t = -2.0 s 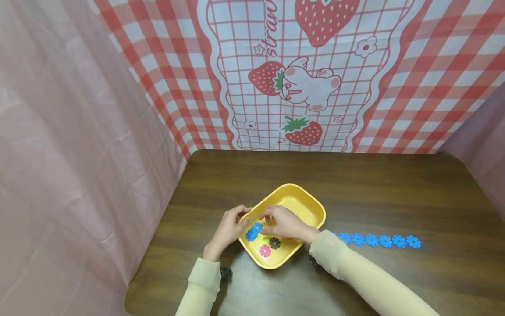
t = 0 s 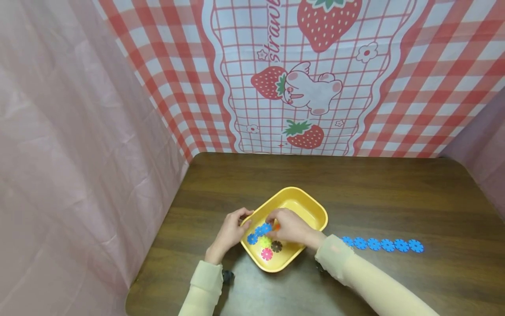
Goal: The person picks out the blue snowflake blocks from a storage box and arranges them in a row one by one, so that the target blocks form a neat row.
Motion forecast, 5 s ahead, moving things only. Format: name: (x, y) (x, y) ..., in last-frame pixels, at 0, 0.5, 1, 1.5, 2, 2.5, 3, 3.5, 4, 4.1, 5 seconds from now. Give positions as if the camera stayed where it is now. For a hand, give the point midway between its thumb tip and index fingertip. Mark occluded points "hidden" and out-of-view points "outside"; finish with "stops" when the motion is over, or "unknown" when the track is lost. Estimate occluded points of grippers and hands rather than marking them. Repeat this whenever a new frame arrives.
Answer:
blue snowflake block: (267, 228) (278, 220) (297, 215) (319, 213) (342, 212) (368, 217) (398, 225) (423, 234) (430, 242) stops
right hand: (271, 229) (283, 221) (301, 217) (322, 216) (344, 215) (371, 219) (401, 226) (424, 234) (431, 241) (432, 243) (433, 245)

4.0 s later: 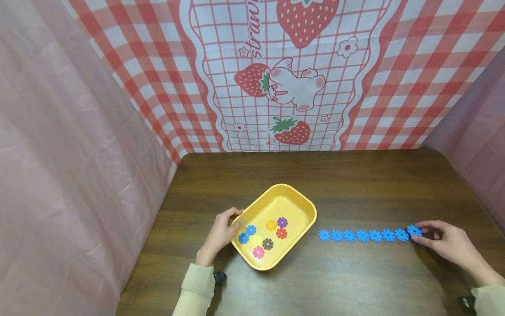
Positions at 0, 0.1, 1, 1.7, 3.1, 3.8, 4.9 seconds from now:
right hand: (416, 230) (416, 232) (418, 234) (393, 214) (295, 204) (263, 217) (254, 229)

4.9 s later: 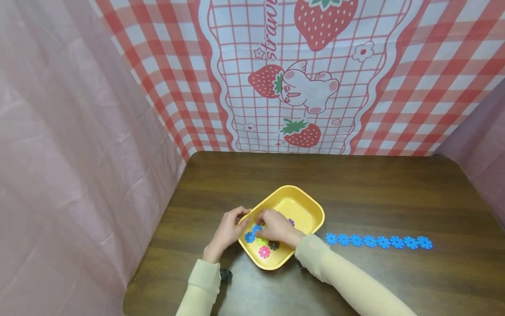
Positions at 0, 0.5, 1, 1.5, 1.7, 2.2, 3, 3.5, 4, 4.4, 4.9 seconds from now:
blue snowflake block: (257, 229) (257, 229) (259, 227) (261, 222) (264, 221) (274, 225) (306, 223) (329, 221) (351, 220) (376, 221) (399, 226)
right hand: (261, 228) (261, 229) (264, 228) (265, 222) (268, 221) (278, 225) (310, 224) (330, 221) (353, 221) (377, 222) (398, 227)

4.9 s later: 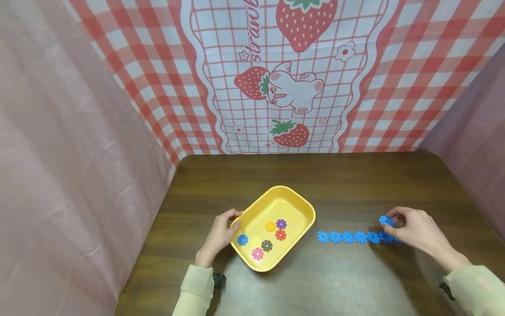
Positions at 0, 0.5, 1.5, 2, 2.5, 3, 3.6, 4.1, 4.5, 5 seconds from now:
blue snowflake block: (386, 221) (409, 228) (428, 235) stops
right hand: (387, 222) (408, 228) (427, 234) (425, 230) (393, 218) (353, 214) (307, 215) (281, 216) (264, 225) (251, 234)

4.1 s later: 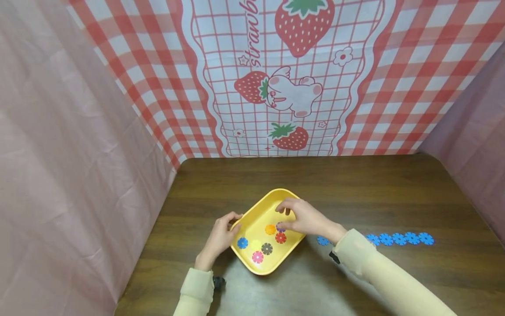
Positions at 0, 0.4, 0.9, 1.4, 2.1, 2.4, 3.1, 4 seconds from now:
blue snowflake block: (242, 243) (242, 243) (242, 243) (242, 243) (243, 244) (244, 244) (248, 237) (274, 221)
right hand: (281, 218) (263, 227) (251, 236) (247, 243) (249, 243) (249, 245) (251, 237) (277, 223)

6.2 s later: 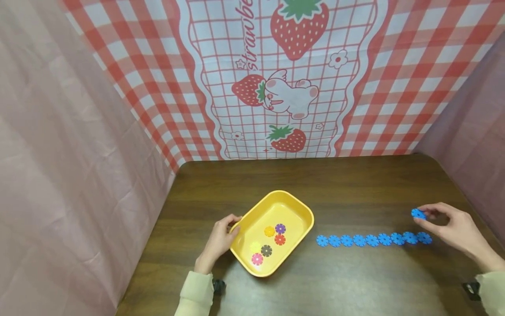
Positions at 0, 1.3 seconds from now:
blue snowflake block: (418, 214) (438, 233)
right hand: (418, 214) (438, 233)

